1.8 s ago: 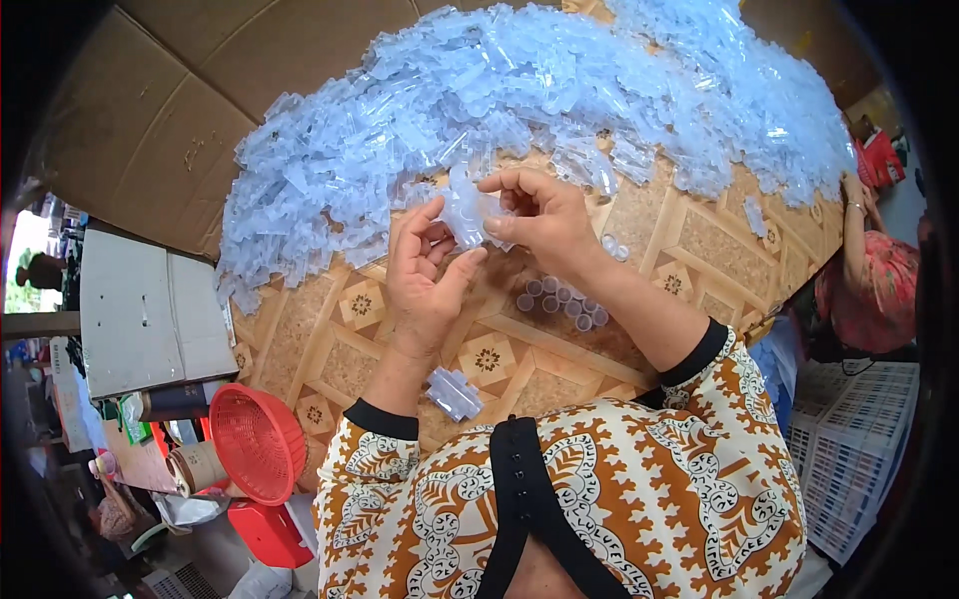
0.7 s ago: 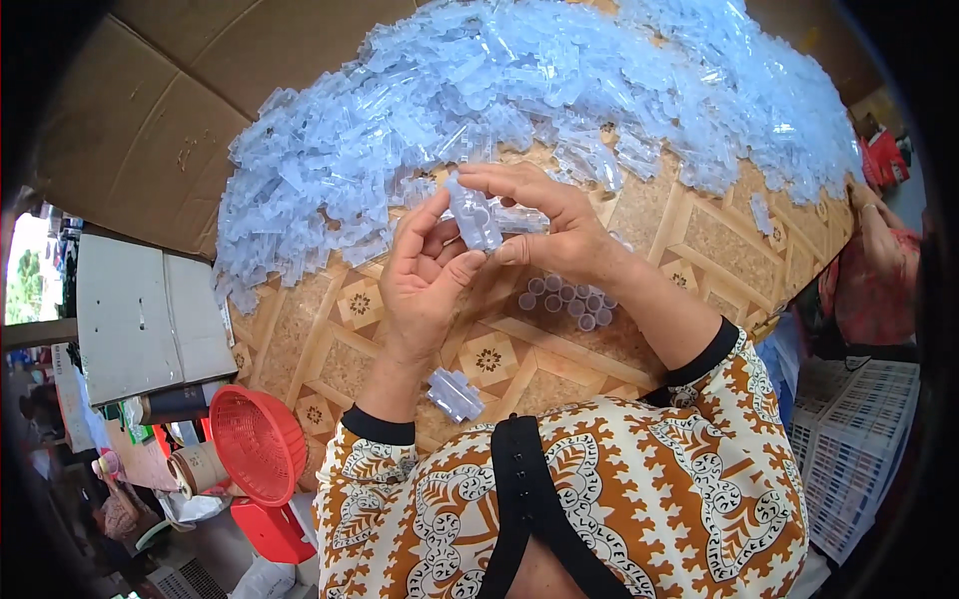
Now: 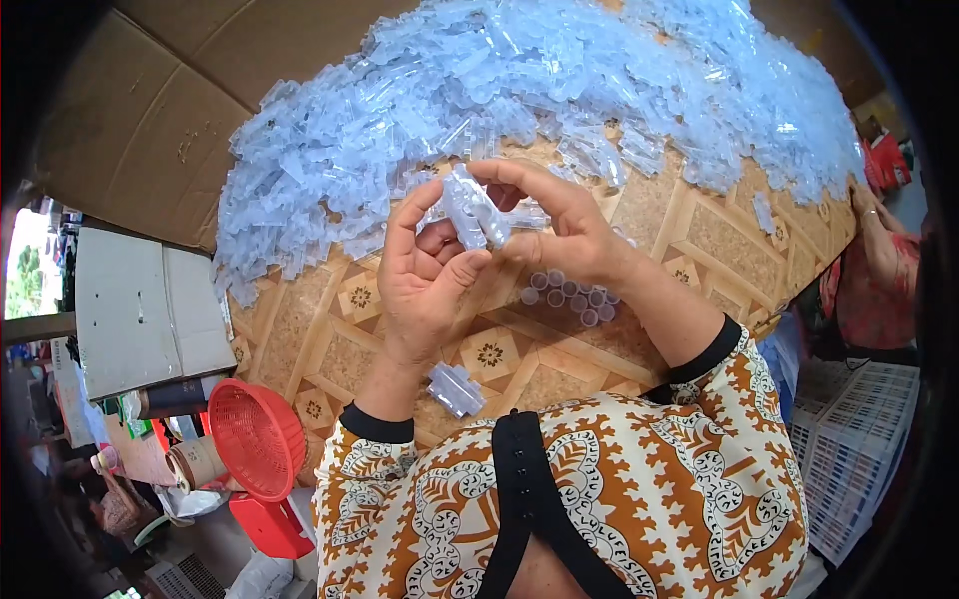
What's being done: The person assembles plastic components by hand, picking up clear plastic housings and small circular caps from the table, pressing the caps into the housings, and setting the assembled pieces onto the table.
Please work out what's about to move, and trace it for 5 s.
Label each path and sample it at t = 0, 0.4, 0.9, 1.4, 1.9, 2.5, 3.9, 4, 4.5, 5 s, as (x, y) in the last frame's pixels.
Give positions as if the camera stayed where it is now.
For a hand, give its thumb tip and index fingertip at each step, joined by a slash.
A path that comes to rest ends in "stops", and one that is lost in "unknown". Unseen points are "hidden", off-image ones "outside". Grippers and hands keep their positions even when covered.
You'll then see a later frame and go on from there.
left hand: (487, 253)/(441, 183) (490, 261)/(443, 187) (494, 265)/(451, 188) (496, 265)/(461, 192) unknown
right hand: (506, 267)/(477, 168) (506, 279)/(475, 171) (506, 276)/(481, 171) (502, 276)/(480, 177) (505, 272)/(483, 172) (510, 273)/(483, 178) (499, 266)/(479, 186) (500, 268)/(481, 186) (501, 267)/(480, 190) (495, 260)/(486, 183)

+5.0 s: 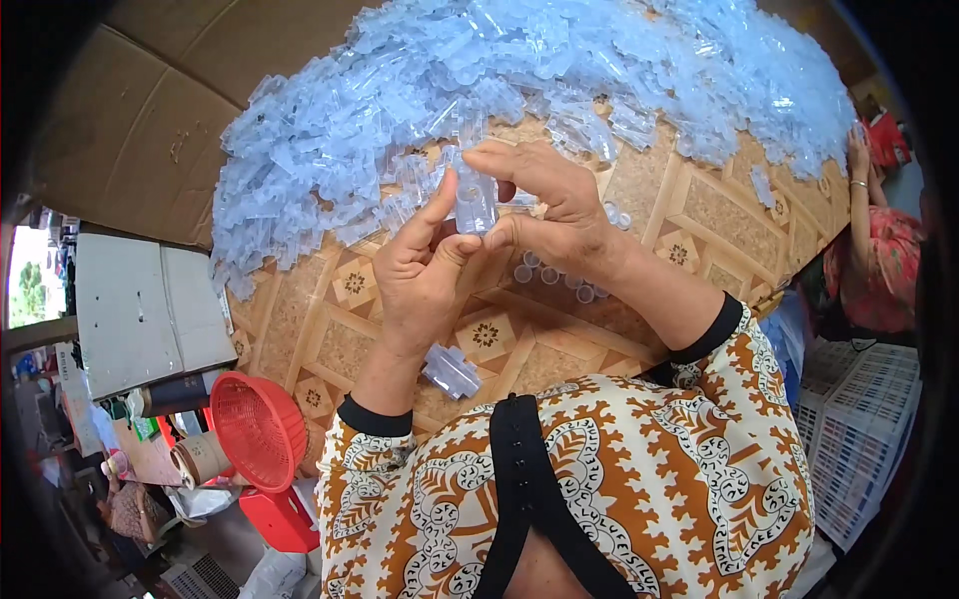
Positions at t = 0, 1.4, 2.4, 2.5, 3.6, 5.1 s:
clear plastic housing: (475, 196) (521, 324) (527, 332) (532, 335) (531, 332) (537, 347)
small round cap: hidden (621, 249) (601, 241) (597, 246) hidden hidden
left hand: (473, 232)/(452, 176) (529, 359)/(492, 292) (530, 337)/(501, 306) (534, 340)/(504, 308) (534, 335)/(507, 305) (537, 356)/(516, 322)
right hand: (485, 239)/(472, 162) (512, 335)/(527, 278) (595, 216)/(589, 207) (590, 225)/(583, 215) (545, 302)/(534, 296) (533, 335)/(512, 312)

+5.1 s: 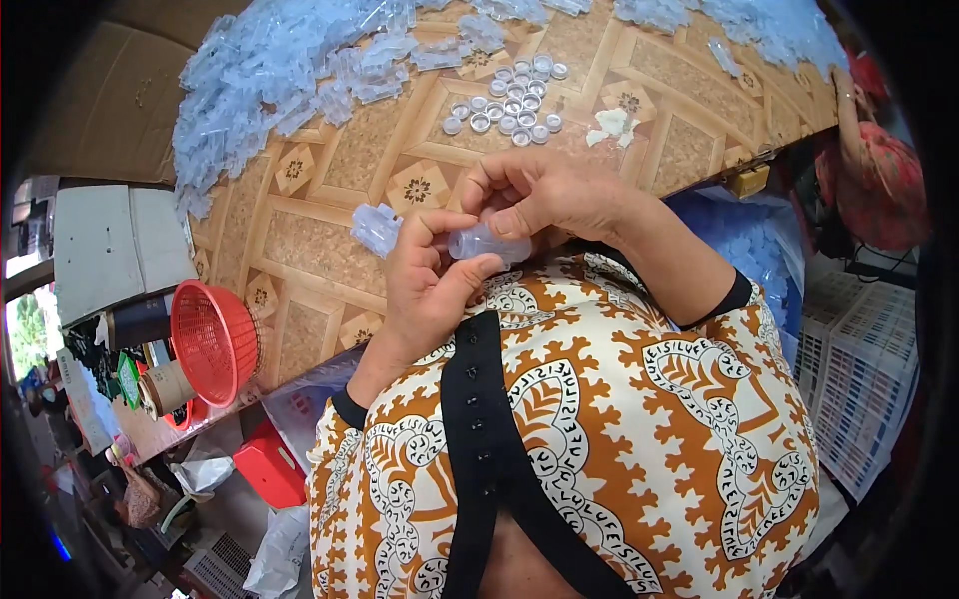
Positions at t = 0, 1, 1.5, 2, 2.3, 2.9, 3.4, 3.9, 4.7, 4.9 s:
clear plastic housing: (489, 243) (450, 225) (337, 253) (327, 278) stops
clear plastic housing half: hidden (436, 53) (386, 88) (389, 88) (382, 103) (412, 109) (411, 131) (416, 139) (399, 116) (397, 117)
clear plastic housing half: hidden hidden hidden hidden hidden hidden (447, 84) (445, 83) (412, 101) (411, 104)
left hand: (493, 262)/(467, 222) (448, 240)/(451, 213) (348, 280)/(352, 238) (375, 138)/(373, 125) (338, 114)/(392, 95) (430, 132)/(409, 94) (438, 156)/(398, 117) (435, 169)/(407, 122) (429, 140)/(375, 112) (431, 140)/(380, 110)
right hand: (487, 235)/(464, 212) (457, 228)/(425, 200) (435, 96)/(413, 85) (429, 85)/(424, 85) (433, 95)/(426, 91) (440, 108)/(430, 101) (474, 92)/(453, 65) (477, 85)/(449, 61) (434, 123)/(410, 90) (426, 123)/(401, 95)

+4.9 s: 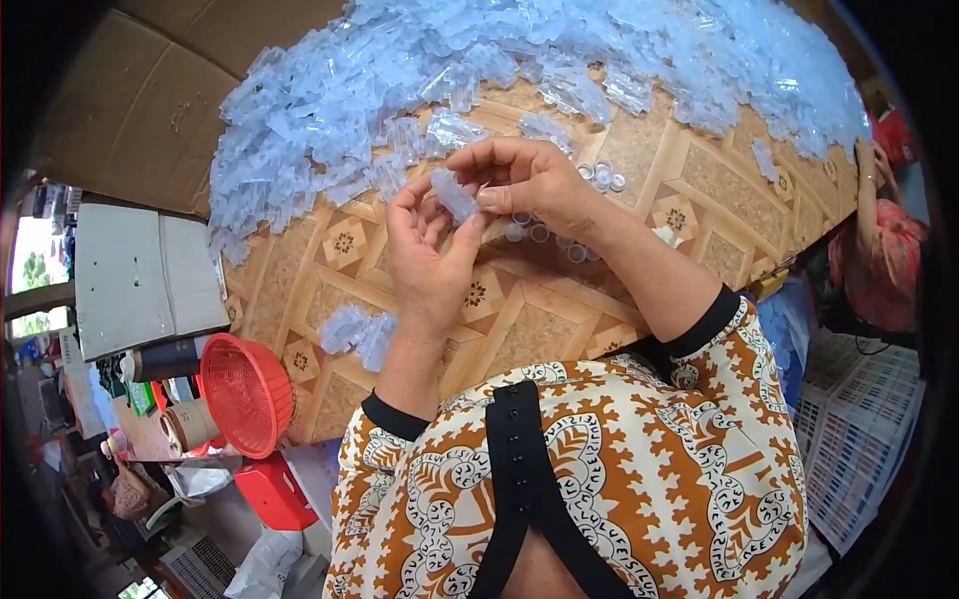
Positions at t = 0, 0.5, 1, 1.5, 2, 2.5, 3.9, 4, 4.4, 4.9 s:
clear plastic housing half: (453, 196) (420, 190) (431, 189) (436, 191) (441, 195) (442, 197) (443, 200) (444, 198) (439, 188) (426, 179)
clear plastic housing half with hole: hidden hidden hidden hidden hidden hidden (466, 92) (472, 91) (481, 131) (467, 194)
left hand: (479, 215)/(428, 178) (451, 205)/(400, 179) (455, 202)/(408, 179) (467, 207)/(419, 179) (465, 214)/(421, 186) (468, 214)/(426, 184) (484, 216)/(438, 186) (484, 215)/(438, 185) (477, 218)/(424, 180) (481, 226)/(425, 186)
right hand: (477, 202)/(450, 166) (500, 149)/(486, 117) (490, 145)/(482, 110) (476, 140)/(480, 109) (514, 111)/(512, 82) (475, 153)/(456, 126) (456, 95)/(439, 72) (467, 82)/(452, 72) (490, 78)/(448, 116) (454, 149)/(431, 155)

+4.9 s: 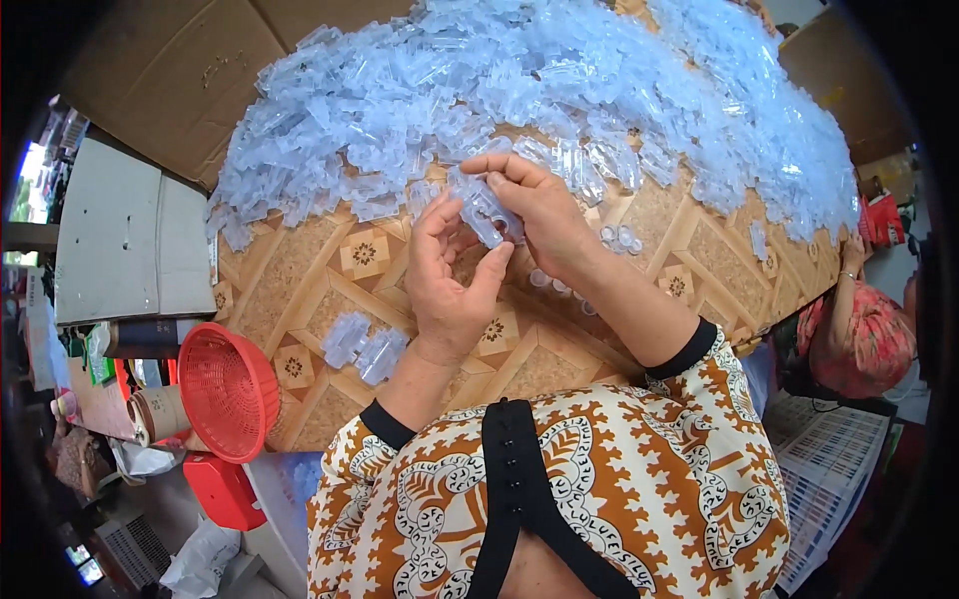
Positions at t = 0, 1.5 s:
clear plastic housing half: (470, 202) (524, 288)
clear plastic housing half with hole: (493, 219) (527, 292)
left hand: (502, 251)/(457, 204) (523, 322)/(506, 257)
right hand: (490, 175)/(466, 174) (530, 323)/(537, 251)

